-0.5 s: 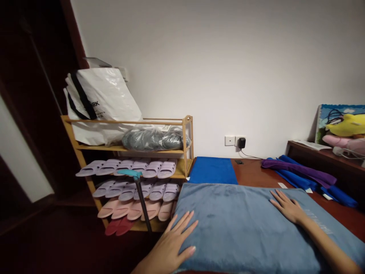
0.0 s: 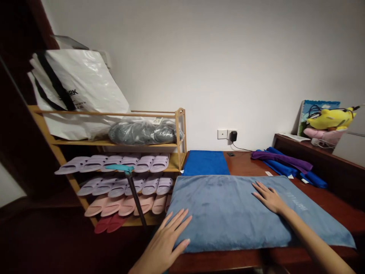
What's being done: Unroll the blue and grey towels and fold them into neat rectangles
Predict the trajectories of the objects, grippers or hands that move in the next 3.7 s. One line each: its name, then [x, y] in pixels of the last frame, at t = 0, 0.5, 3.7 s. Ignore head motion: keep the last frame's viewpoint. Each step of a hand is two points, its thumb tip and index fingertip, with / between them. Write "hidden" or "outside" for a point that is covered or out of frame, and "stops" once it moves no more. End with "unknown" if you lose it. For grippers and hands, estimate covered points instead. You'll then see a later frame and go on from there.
grey-blue towel: [242, 211] [242, 211] [249, 178]
left hand: [187, 242]/[193, 218] [198, 222]/[203, 202] [210, 132]/[208, 129]
right hand: [254, 194]/[253, 184] [281, 215]/[279, 201] [306, 138]/[305, 133]

